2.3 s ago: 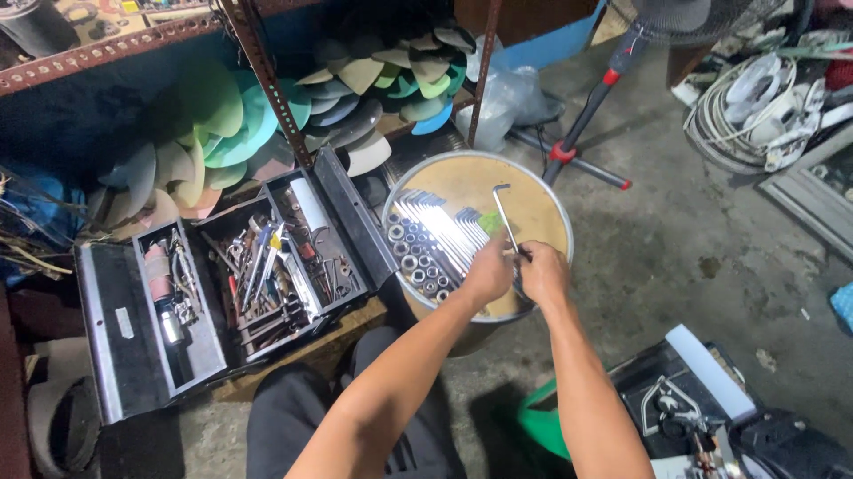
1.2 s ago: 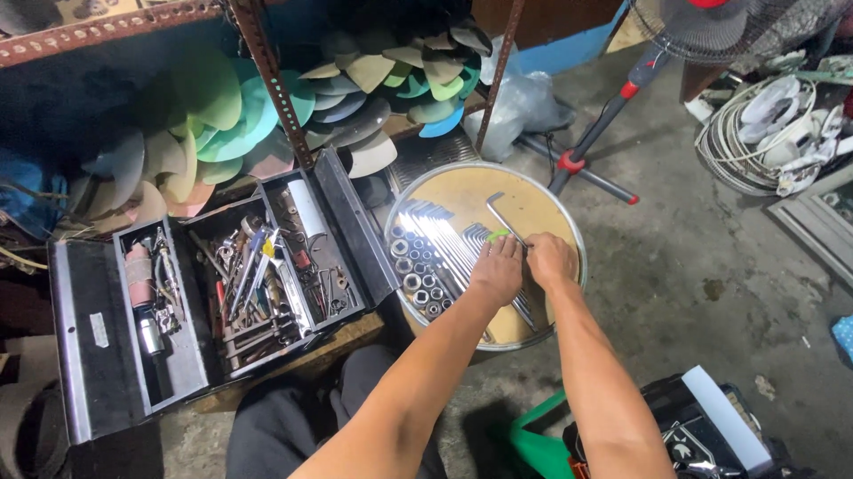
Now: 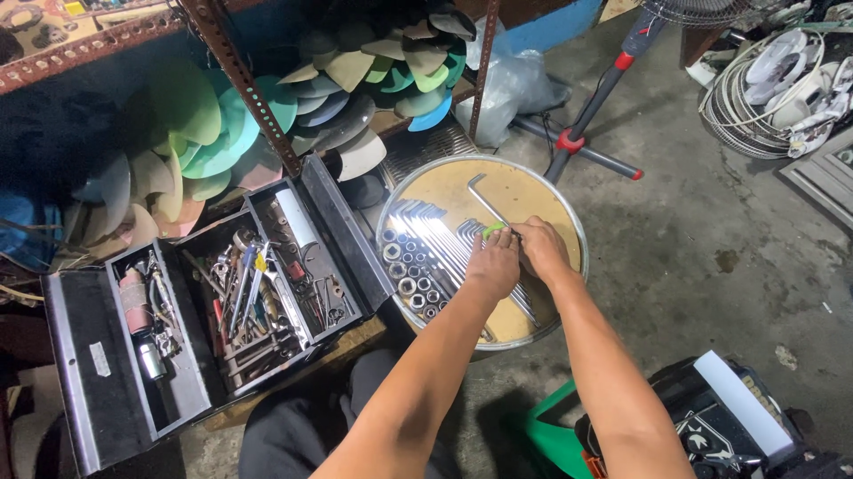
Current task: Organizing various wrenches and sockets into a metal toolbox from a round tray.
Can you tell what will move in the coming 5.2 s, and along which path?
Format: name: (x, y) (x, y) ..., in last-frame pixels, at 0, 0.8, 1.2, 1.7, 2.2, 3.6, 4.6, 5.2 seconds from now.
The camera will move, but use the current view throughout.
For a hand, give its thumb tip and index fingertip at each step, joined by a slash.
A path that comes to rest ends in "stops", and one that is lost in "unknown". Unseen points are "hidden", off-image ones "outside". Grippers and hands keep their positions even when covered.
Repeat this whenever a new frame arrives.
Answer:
hex key sets in yellow and blue holders: (252, 267) (252, 267) (252, 267) (248, 257) (268, 243) (239, 251) (248, 256) (246, 255)
left hand: (506, 257)/(512, 236) (456, 269)/(464, 249) (320, 338)/(323, 317) (238, 315)/(240, 303) (250, 279)/(246, 279) (229, 288)/(230, 277) (231, 257)/(231, 254) (228, 254)/(223, 254)
right hand: (524, 239)/(508, 230) (485, 256)/(481, 235) (339, 322)/(332, 301) (257, 311)/(250, 298) (251, 272)/(250, 267) (243, 260)/(247, 257) (244, 233)/(247, 231) (254, 233)/(260, 235)

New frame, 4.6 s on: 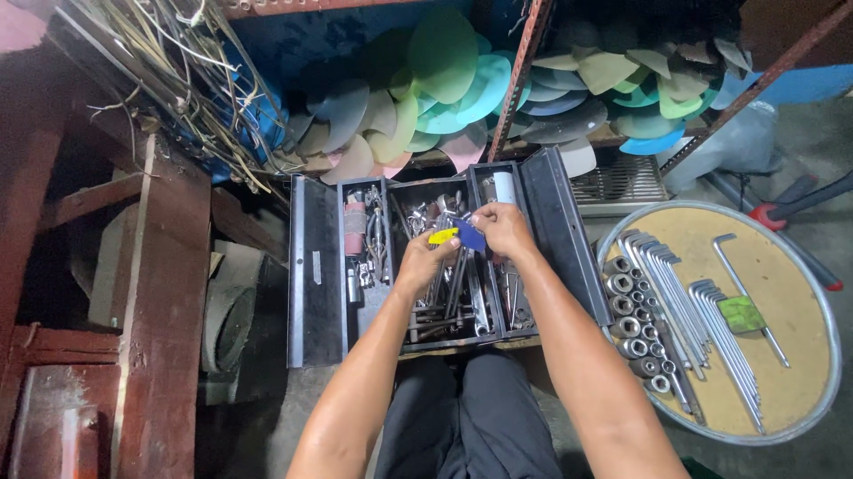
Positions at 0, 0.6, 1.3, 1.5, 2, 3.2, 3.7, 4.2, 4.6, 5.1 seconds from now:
hex key sets in yellow and blue holders: (456, 239) (455, 237) (454, 238) (455, 242) (456, 242) (471, 254) (449, 246) (448, 256) (459, 259) (449, 286)
long silver hex key: hidden hidden (455, 268) (455, 269) (449, 279) (485, 246) (539, 197) (493, 237) (479, 258) (506, 261)
left hand: (459, 241)/(449, 233) (461, 238)/(450, 233) (459, 236)/(447, 234) (461, 241)/(450, 239) (468, 244)/(448, 231) (481, 257)/(468, 260) (454, 240)/(439, 245) (456, 260)/(428, 251) (454, 247)/(450, 240) (510, 263)/(503, 257)
right hand: (473, 220)/(473, 219) (477, 222)/(477, 225) (479, 233)/(473, 219) (479, 234)/(472, 222) (470, 233)/(477, 234) (526, 159)/(530, 161) (580, 140)/(576, 144) (521, 184)/(517, 188) (496, 204)/(495, 208) (528, 245)/(537, 229)

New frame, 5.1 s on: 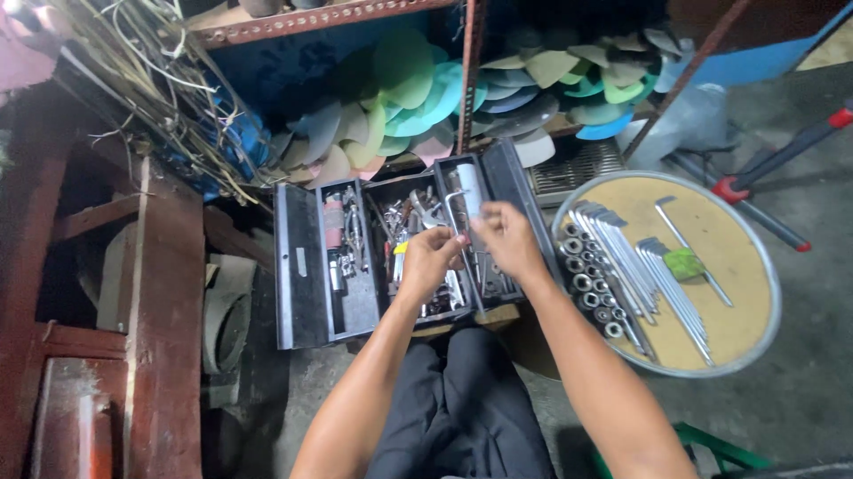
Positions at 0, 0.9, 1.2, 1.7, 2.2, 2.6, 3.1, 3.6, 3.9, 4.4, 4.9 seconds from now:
long silver hex key: (692, 251) (692, 251) (692, 251) (692, 251) (692, 251) (692, 251) (692, 251) (692, 251) (685, 273) stops
long silver hex key: (460, 239) (577, 336) (559, 320) (545, 288) (601, 306) (672, 276) (673, 272) (671, 278) stops
left hand: (462, 240)/(458, 237) (576, 326)/(565, 325) (558, 313)/(549, 312) (545, 284)/(543, 288) (597, 294)/(588, 291) (668, 282)/(651, 252) (661, 263)/(673, 245) (671, 273)/(663, 253) (667, 270)/(661, 245) (661, 266)/(656, 245) (654, 260)/(651, 240)
right hand: (477, 222)/(486, 208) (592, 372)/(590, 360) (573, 356)/(575, 345) (563, 321)/(560, 312) (611, 333)/(611, 322) (684, 316)/(682, 304) (695, 298)/(691, 293) (697, 304)/(688, 298) (695, 298)/(679, 290) (698, 301)/(677, 286) (697, 328)/(690, 310)

